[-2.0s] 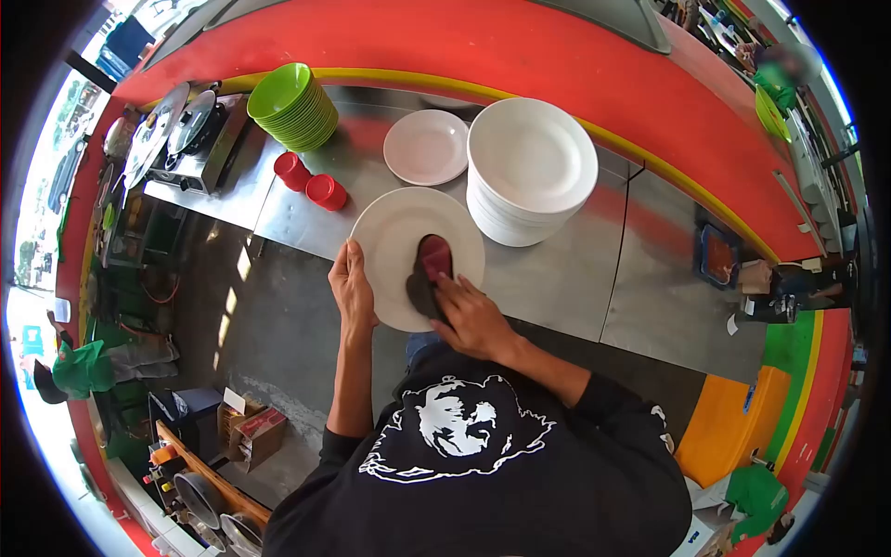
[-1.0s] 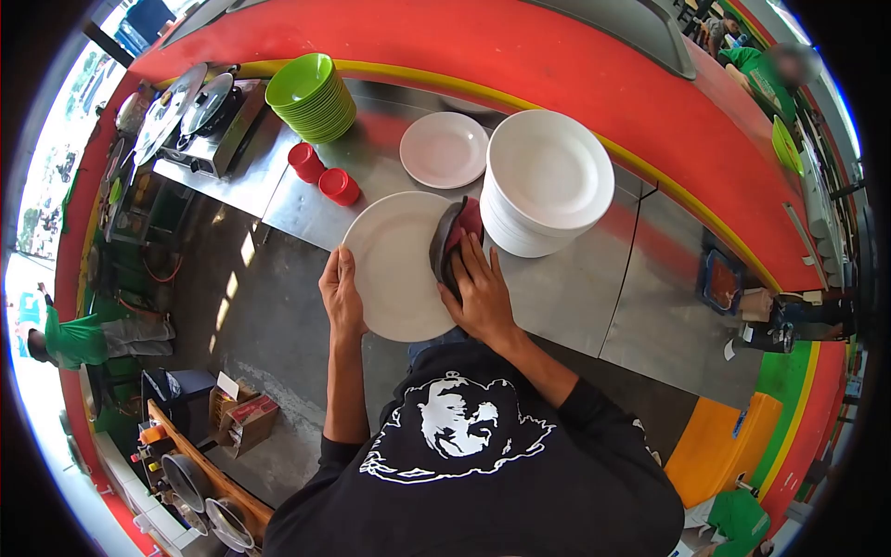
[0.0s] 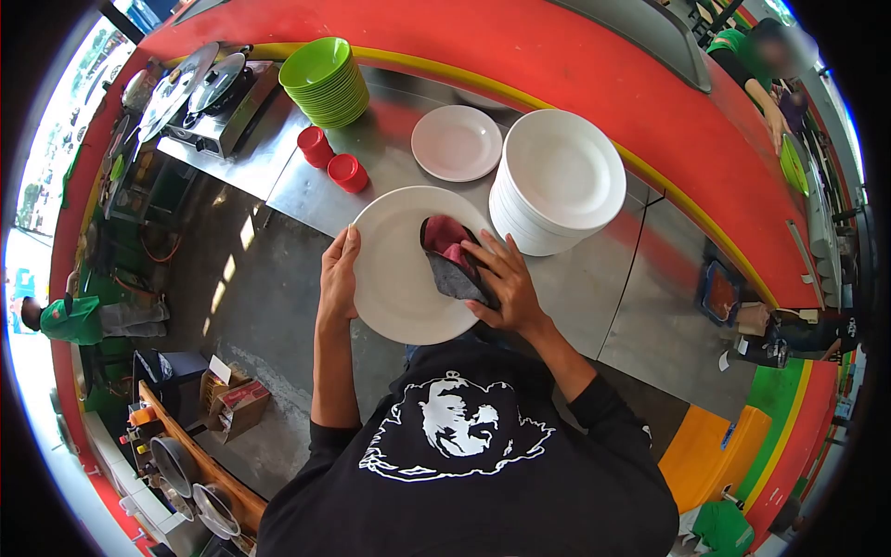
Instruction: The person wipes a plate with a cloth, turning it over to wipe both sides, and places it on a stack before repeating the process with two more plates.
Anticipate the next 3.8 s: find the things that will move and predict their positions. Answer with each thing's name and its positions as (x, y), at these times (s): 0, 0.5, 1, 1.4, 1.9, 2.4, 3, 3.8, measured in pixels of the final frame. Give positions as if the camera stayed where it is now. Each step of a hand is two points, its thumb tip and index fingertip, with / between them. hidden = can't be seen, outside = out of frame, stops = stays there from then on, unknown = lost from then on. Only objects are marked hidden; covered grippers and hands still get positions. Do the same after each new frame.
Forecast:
white plate: (423, 265) (432, 288) (430, 275) (434, 265) (441, 268) (433, 285) (417, 261) (438, 262)
pink and gray cloth: (454, 255) (454, 257) (448, 247) (445, 289) (500, 315) (485, 230) (481, 222) (392, 222)
left hand: (352, 228)/(373, 222) (381, 236)/(402, 237) (370, 230)/(392, 230) (365, 230)/(383, 224) (351, 247)/(387, 248) (400, 249)/(406, 273) (351, 241)/(379, 249) (360, 249)/(392, 256)
right hand: (465, 301)/(473, 271) (473, 270)/(482, 212) (481, 266)/(490, 216) (464, 329)/(465, 304) (496, 282)/(501, 267) (469, 260)/(475, 230) (464, 278)/(481, 237) (394, 278)/(389, 249)

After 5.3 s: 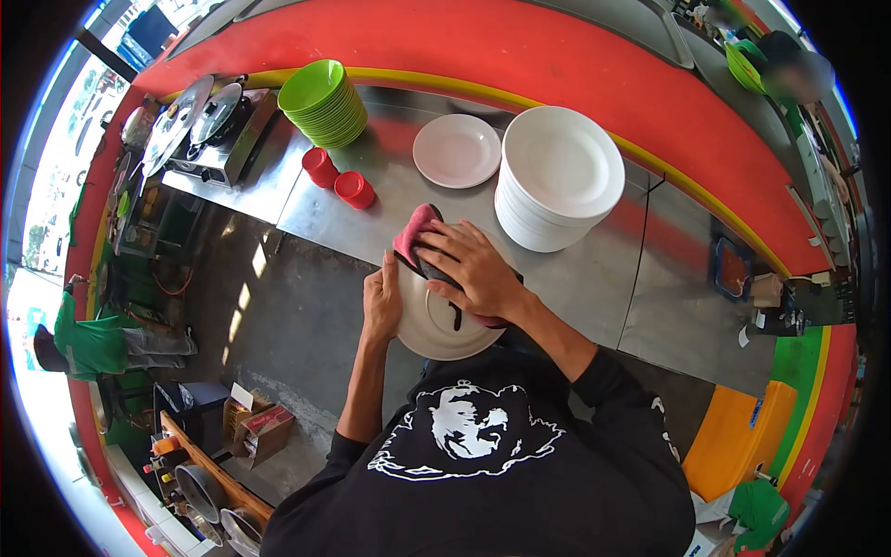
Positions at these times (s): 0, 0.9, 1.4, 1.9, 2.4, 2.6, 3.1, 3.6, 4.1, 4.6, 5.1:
white plate: (448, 297) (442, 262) (424, 251) (404, 184) (471, 159) (508, 164) (552, 171) (565, 155) stops
pink and gray cloth: (423, 244) (485, 293) (486, 220) (486, 173) (544, 189) (572, 211) (611, 215) (605, 228) (516, 266) (462, 214) (455, 211)
left hand: (386, 252)/(416, 272) (349, 260)/(369, 278) (350, 232)/(364, 197) (341, 153)/(356, 139) (419, 107)/(434, 102) (459, 105)/(473, 96) (508, 126)/(517, 109) (520, 130)/(514, 114) (457, 197)/(457, 202) (436, 158)/(405, 151) (423, 156)/(404, 141)
right hand: (429, 286)/(420, 249) (519, 248)/(487, 243) (493, 226)/(487, 211) (487, 173)/(485, 173) (542, 186)/(539, 198) (570, 206)/(566, 217) (614, 205)/(608, 218) (632, 229)/(620, 223) (522, 248)/(513, 253) (468, 178)/(488, 189) (462, 174)/(485, 186)

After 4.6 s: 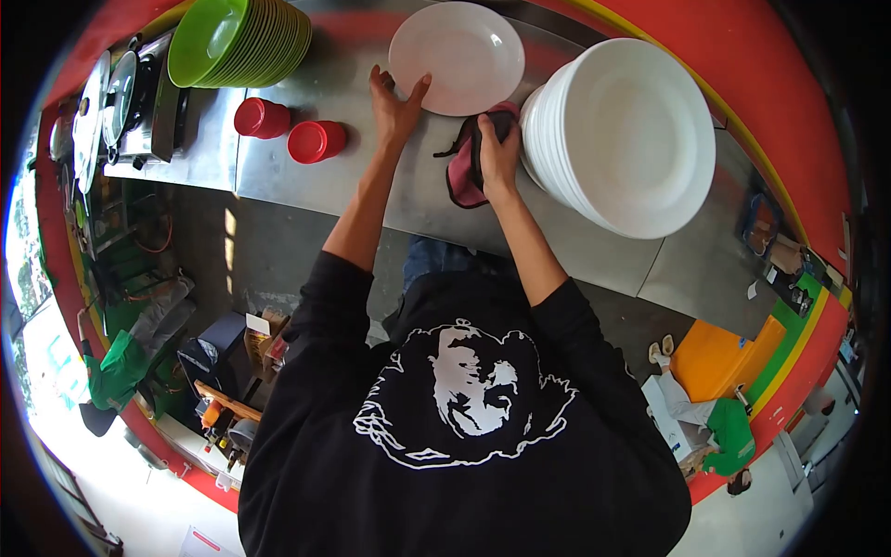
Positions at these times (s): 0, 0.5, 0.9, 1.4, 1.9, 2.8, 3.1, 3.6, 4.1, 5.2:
white plate: (457, 57) (442, 62) (395, 72) (406, 149) (375, 146) (400, 152) (404, 156) (378, 136) (386, 165) (368, 182)
pink and gray cloth: (473, 160) (463, 155) (459, 148) (373, 125) (416, 140) (352, 143) (421, 111) (385, 148) (366, 95) (408, 186)
left hand: (427, 78)/(377, 67) (408, 79)/(374, 57) (338, 68)/(335, 55) (327, 111)/(356, 115) (296, 117)/(325, 124) (313, 116)/(345, 115) (319, 119)/(350, 123) (297, 114)/(326, 125) (303, 115)/(336, 118) (296, 128)/(320, 132)
right hand: (481, 114)/(507, 116) (470, 106)/(503, 112) (478, 126)/(492, 125) (343, 184)/(351, 145) (373, 189)/(406, 148) (322, 222)/(342, 168) (383, 161)/(412, 113) (345, 207)/(384, 164) (343, 161)/(363, 110) (381, 142)/(430, 102)

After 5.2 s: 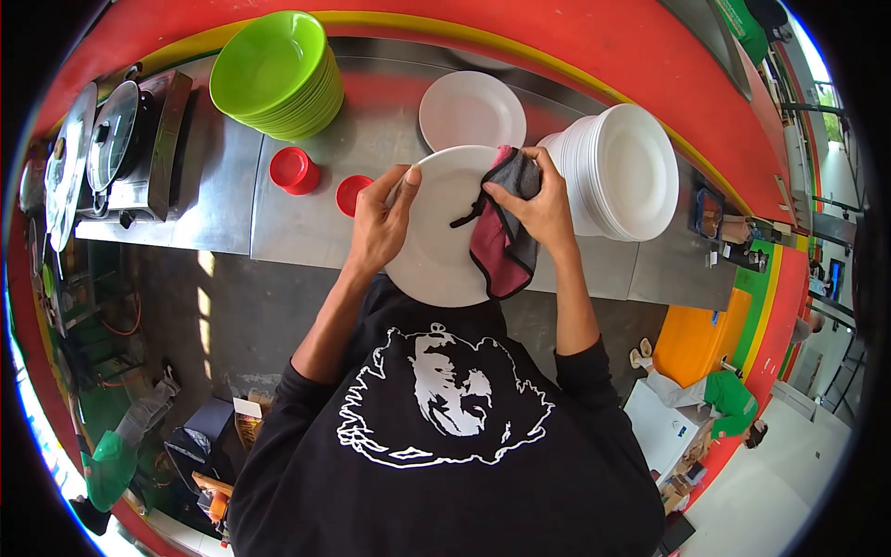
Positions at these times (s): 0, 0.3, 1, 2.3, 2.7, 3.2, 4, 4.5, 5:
white plate: (454, 226) (463, 211) (444, 230) (449, 230) (455, 247) (447, 188) (435, 187) (474, 204) (468, 198)
pink and gray cloth: (507, 223) (502, 233) (491, 242) (492, 247) (486, 228) (494, 191) (487, 205) (530, 249) (527, 243)
left hand: (417, 171)/(420, 178) (396, 167)/(406, 181) (418, 167)/(422, 165) (419, 159)/(422, 162) (449, 174)/(443, 187) (382, 142)/(395, 162) (363, 144)/(386, 160) (392, 143)/(416, 153) (384, 156)/(394, 197)
right hand: (487, 188)/(516, 158) (503, 190)/(530, 179) (487, 209)/(515, 191) (491, 212)/(522, 190) (461, 204)/(489, 156) (482, 237)/(492, 192) (487, 217)/(507, 173) (582, 259)/(531, 232) (537, 215)/(541, 191)

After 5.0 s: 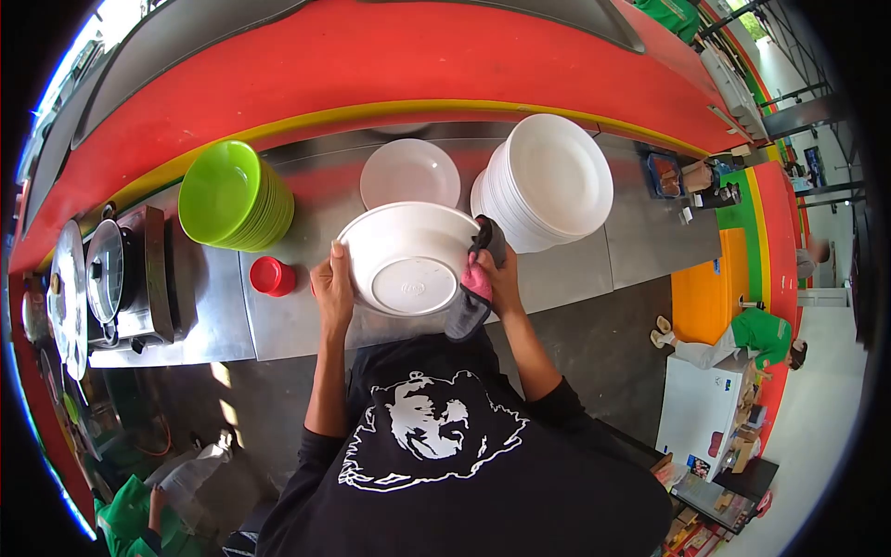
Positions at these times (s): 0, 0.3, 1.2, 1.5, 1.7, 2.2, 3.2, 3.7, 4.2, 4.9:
white plate: (411, 259) (409, 283) (412, 281) (407, 278) (402, 281) (429, 294) (481, 319) (452, 291) (478, 311) (463, 296)
pink and gray cloth: (476, 278) (460, 267) (432, 255) (427, 252) (437, 259) (433, 243) (486, 292) (497, 298) (499, 291) (513, 283)
left hand: (331, 248)/(352, 277) (369, 244)/(377, 266) (369, 233)/(376, 266) (366, 232)/(368, 273) (356, 236)/(357, 278) (390, 247)/(391, 287) (432, 292)/(442, 314) (389, 294)/(407, 292) (428, 287)/(445, 300) (394, 308)/(418, 295)
right hand: (473, 252)/(476, 229) (438, 266)/(448, 224) (423, 245)/(434, 207) (420, 236)/(429, 208) (437, 232)/(446, 217) (427, 264)/(430, 229) (484, 318)/(479, 277) (494, 321)/(504, 273) (494, 300)/(494, 253) (518, 261)/(509, 249)

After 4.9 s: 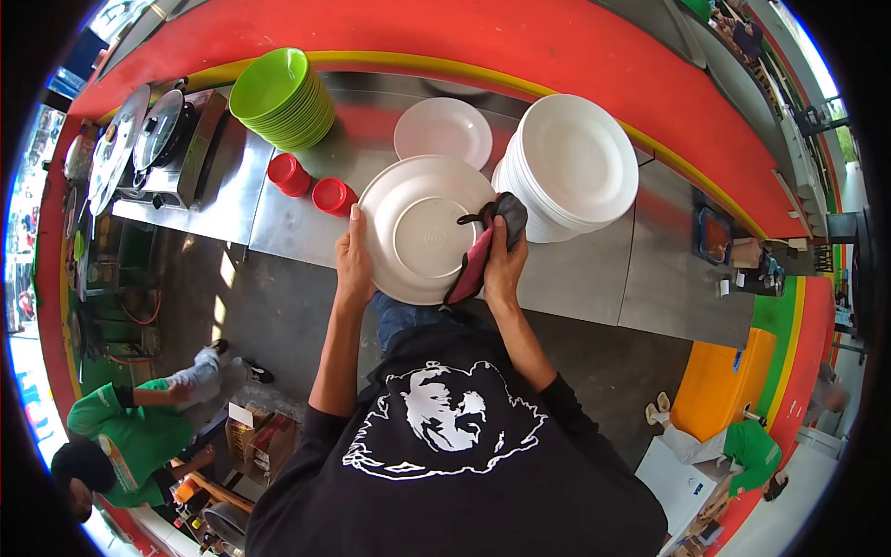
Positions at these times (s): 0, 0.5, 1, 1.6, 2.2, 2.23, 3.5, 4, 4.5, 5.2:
white plate: (430, 230) (422, 264) (412, 226) (426, 217) (413, 206) (414, 206) (413, 237) (390, 197) (381, 222) (401, 179)
pink and gray cloth: (490, 242) (466, 232) (463, 233) (472, 234) (463, 231) (462, 231) (459, 219) (439, 251) (454, 231) (480, 198)
left hand: (356, 209)/(388, 213) (393, 202)/(400, 229) (348, 188)/(376, 199) (355, 187)/(384, 194) (338, 190)/(366, 189) (338, 191)/(366, 189) (348, 215)/(378, 223) (308, 168)/(321, 197) (295, 171)/(331, 186) (351, 150)/(360, 133)
right hand: (500, 217)/(499, 208) (454, 214)/(467, 198) (455, 252)/(482, 215) (453, 258)/(486, 221) (443, 255)/(479, 216) (442, 256)/(480, 217) (470, 187)/(477, 180) (469, 220)/(440, 213) (470, 229)/(452, 221) (474, 189)/(480, 189)

